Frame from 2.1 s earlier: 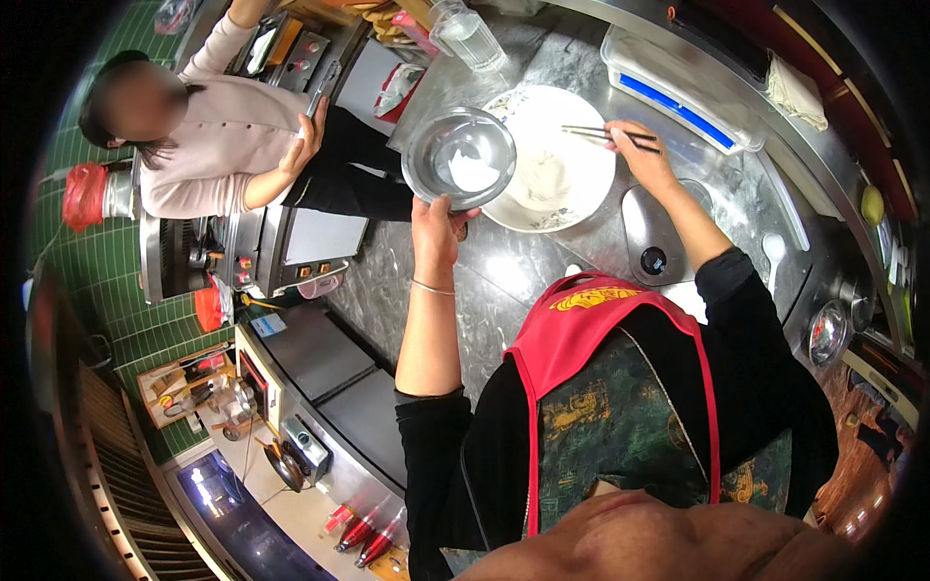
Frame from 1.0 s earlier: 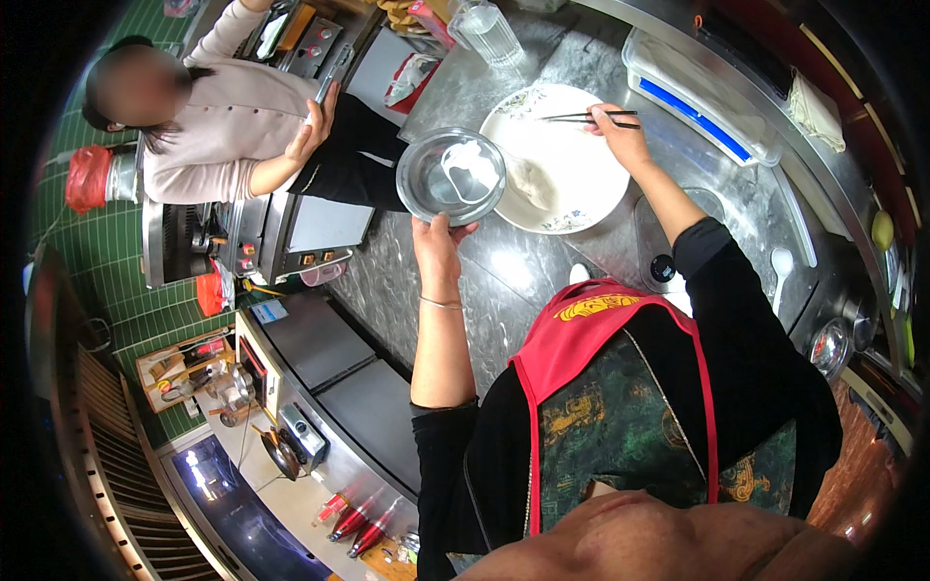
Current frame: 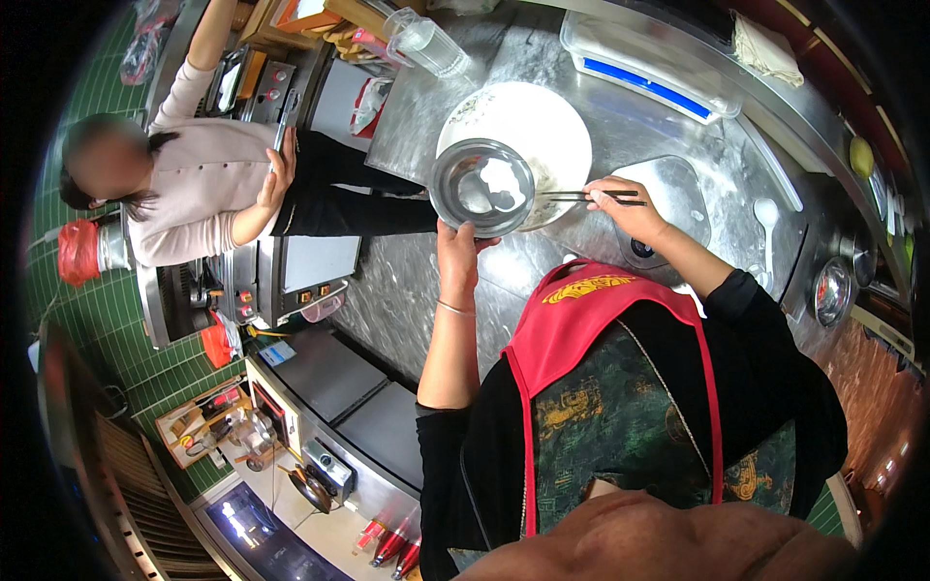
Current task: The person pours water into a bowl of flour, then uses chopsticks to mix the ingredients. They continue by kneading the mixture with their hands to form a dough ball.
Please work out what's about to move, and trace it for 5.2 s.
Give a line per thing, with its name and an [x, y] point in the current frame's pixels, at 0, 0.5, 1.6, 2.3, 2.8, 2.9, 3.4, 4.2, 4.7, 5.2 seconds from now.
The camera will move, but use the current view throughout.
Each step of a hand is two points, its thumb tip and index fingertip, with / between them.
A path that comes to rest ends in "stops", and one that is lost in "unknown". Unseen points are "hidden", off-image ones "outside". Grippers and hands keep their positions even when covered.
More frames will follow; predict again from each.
small stainless steel bowl: [482, 187] [457, 196] [416, 175] [432, 195] [452, 174] [459, 166] [426, 162] [433, 159] [434, 185] [426, 193]
pair of black chopsticks: [590, 196] [581, 199] [530, 174] [551, 170] [604, 168] [601, 185] [571, 167] [533, 162] [569, 157] [546, 228]
left hand: [469, 223]/[462, 200] [447, 231]/[440, 208] [424, 209]/[409, 191] [436, 230]/[425, 210] [451, 212]/[435, 191] [455, 202]/[440, 181] [427, 199]/[407, 175] [427, 206]/[404, 174] [427, 228]/[403, 197] [418, 227]/[394, 209]
right hand: [595, 194]/[585, 192] [583, 200]/[572, 194] [531, 173]/[523, 169] [554, 173]/[543, 167] [603, 166]/[595, 164] [602, 186]/[593, 180] [571, 172]/[563, 165] [533, 163]/[524, 159] [571, 161]/[561, 150] [549, 233]/[539, 223]

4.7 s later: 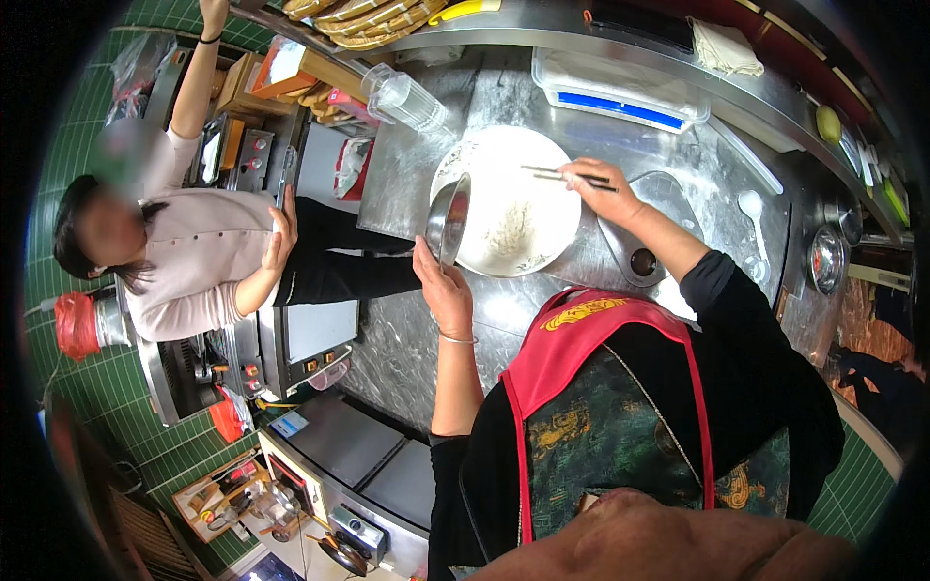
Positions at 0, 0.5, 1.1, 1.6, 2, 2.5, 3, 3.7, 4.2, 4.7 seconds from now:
small stainless steel bowl: [449, 221] [434, 232] [415, 250] [432, 231] [424, 251] [409, 235] [425, 202] [424, 184] [434, 173] [434, 173]
pair of black chopsticks: [570, 177] [559, 249] [555, 192] [571, 198] [583, 183] [525, 227] [604, 221] [583, 214] [572, 216] [605, 218]
large white floral mixing bowl: [506, 200] [506, 200] [506, 200] [506, 200] [506, 200] [506, 200] [506, 200] [506, 200] [524, 203] [531, 163]
left hand: [443, 267]/[417, 237] [433, 269]/[406, 253] [423, 280]/[413, 269] [453, 270]/[441, 253] [432, 283]/[419, 270] [408, 265]/[400, 251] [422, 225]/[419, 215] [412, 208]/[428, 208] [468, 222]/[481, 212] [493, 198]/[488, 178]
right hand: [572, 181]/[561, 172] [563, 253]/[552, 245] [546, 195]/[539, 189] [565, 197]/[559, 188] [582, 178]/[574, 176] [520, 229]/[516, 219] [600, 218]/[598, 211] [578, 210]/[578, 205] [566, 209]/[563, 203] [599, 213]/[598, 203]

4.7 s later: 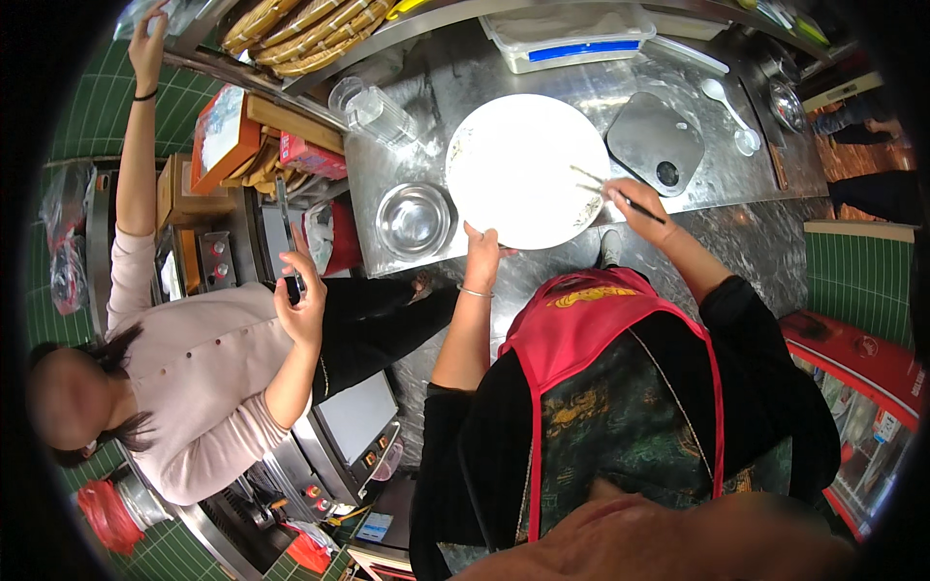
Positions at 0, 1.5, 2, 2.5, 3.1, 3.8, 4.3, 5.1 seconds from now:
pair of black chopsticks: [618, 195] [604, 171] [597, 166] [581, 241] [590, 192] [609, 161] [562, 220] [639, 187]
large white floral mixing bowl: [526, 171] [536, 183] [536, 185] [536, 188] [535, 193] [535, 196] [533, 201] [534, 206]
left hand: [493, 228]/[475, 209] [495, 239]/[476, 219] [490, 240]/[468, 223] [489, 241]/[466, 223] [491, 244]/[469, 228] [491, 248]/[465, 229] [492, 253]/[465, 233] [494, 257]/[464, 240]
right hand: [610, 193]/[604, 184] [597, 170]/[592, 161] [588, 163]/[582, 161] [572, 241]/[564, 237] [581, 189]/[576, 184] [603, 158]/[597, 157] [566, 229]/[560, 224] [632, 181]/[623, 177]

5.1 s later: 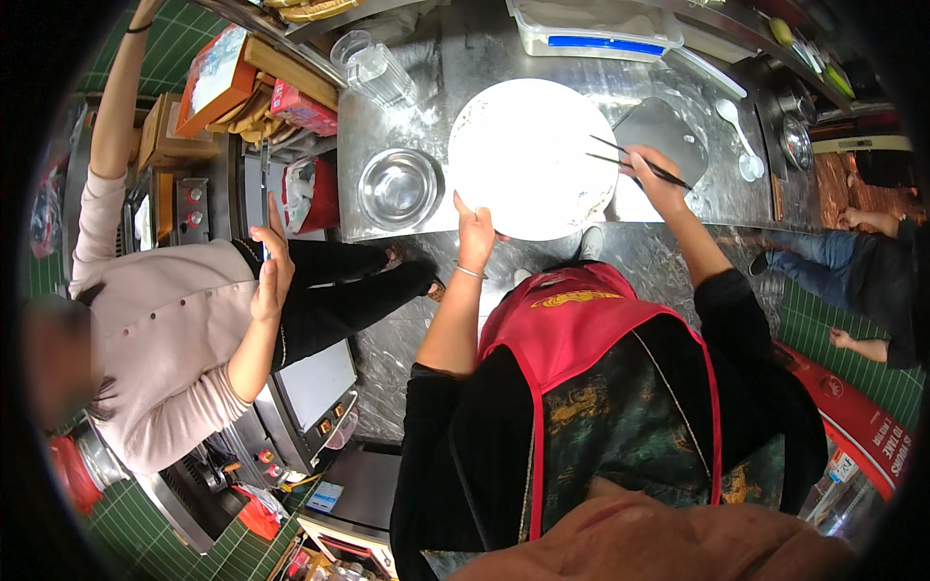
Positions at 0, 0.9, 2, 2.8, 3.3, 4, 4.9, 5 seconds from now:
pair of black chopsticks: [638, 163] [567, 176] [614, 226] [570, 209] [585, 183] [626, 211] [607, 230] [567, 210]
right hand: [632, 156]/[624, 152] [564, 174]/[556, 167] [605, 223]/[598, 218] [568, 207]/[559, 205] [564, 177]/[557, 174] [616, 200]/[608, 197] [594, 216]/[587, 208] [558, 206]/[552, 199]

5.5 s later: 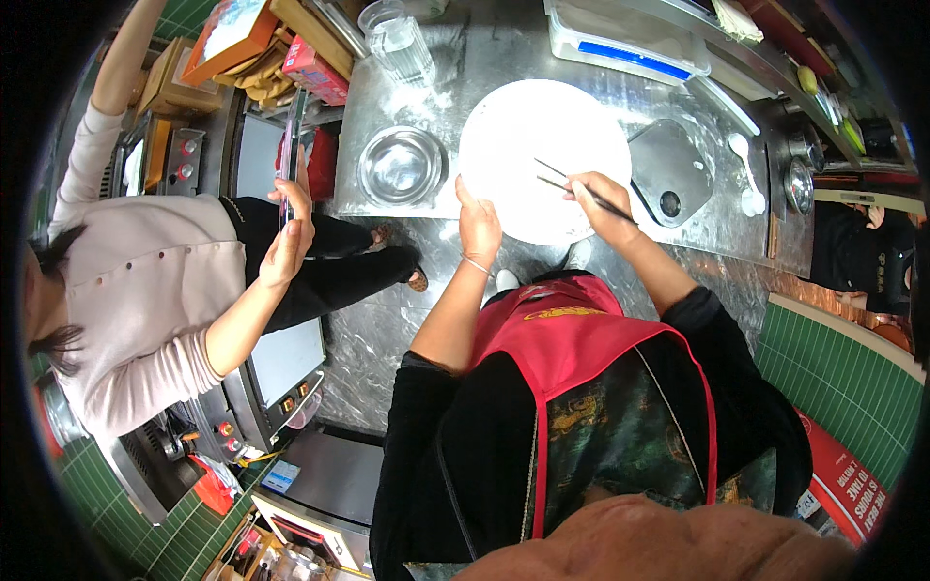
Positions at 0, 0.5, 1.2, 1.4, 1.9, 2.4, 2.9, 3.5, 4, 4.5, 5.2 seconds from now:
pair of black chopsticks: [586, 193] [631, 175] [598, 189] [565, 189] [637, 245] [634, 161] [654, 196] [617, 204] [737, 205] [725, 179] [725, 179]
silver digital kitchen scale: [670, 171] [670, 171] [670, 171] [670, 171] [670, 171] [670, 171] [670, 171] [670, 171] [670, 171] [670, 171] [649, 121]
left hand: [480, 200]/[453, 174] [482, 200]/[454, 174] [482, 200]/[454, 175] [483, 201]/[454, 174] [484, 201]/[456, 174] [482, 200]/[454, 174] [483, 201]/[454, 175] [559, 178]/[559, 168] [530, 154]/[525, 159] [518, 190]/[516, 176] [525, 194]/[524, 165]
right hand: [577, 191]/[569, 187] [623, 168]/[616, 166] [585, 184]/[578, 181] [554, 175]/[550, 172] [627, 235]/[620, 230] [625, 153]/[619, 145] [642, 187]/[637, 181] [606, 186]/[591, 182] [753, 231]/[746, 224] [704, 209]/[702, 211] [676, 146]/[676, 147]

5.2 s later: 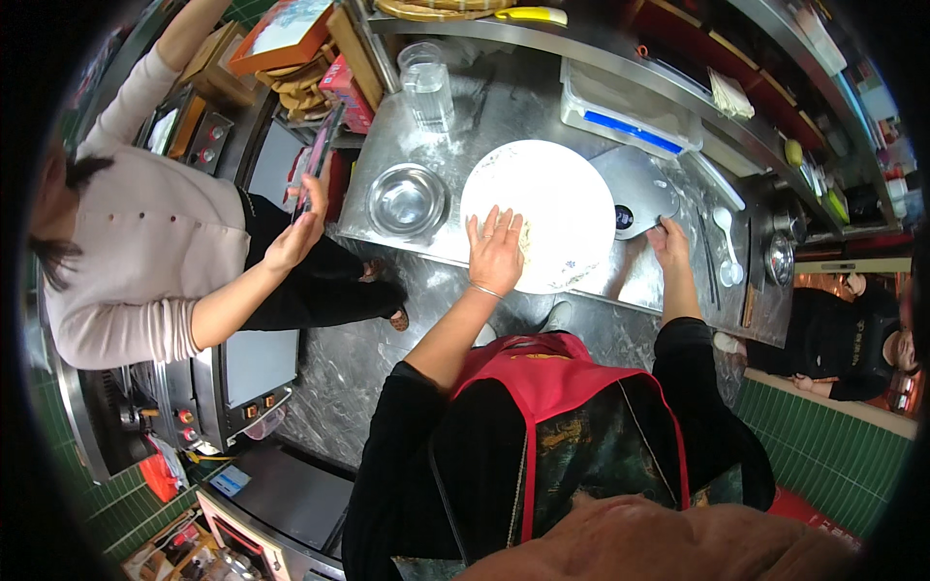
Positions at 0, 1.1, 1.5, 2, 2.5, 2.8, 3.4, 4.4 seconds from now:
large white floral mixing bowl: [538, 216] [533, 216] [533, 222] [546, 205] [545, 204] [546, 201] stops
silver digital kitchen scale: [639, 190] [516, 91] stops
left hand: [515, 246]/[518, 218] [513, 247]/[500, 221] [479, 248]/[460, 240] [485, 211]/[472, 196] [486, 211]/[477, 192] [487, 213]/[476, 194] [494, 212]/[484, 191] [496, 210]/[486, 191]
right hand: [662, 217]/[662, 218] [539, 122]/[535, 112] [546, 115]/[539, 113] [543, 251]/[538, 226] [568, 242]/[565, 219] [549, 243]/[539, 220] [569, 194]/[568, 171] [539, 251]/[535, 230]

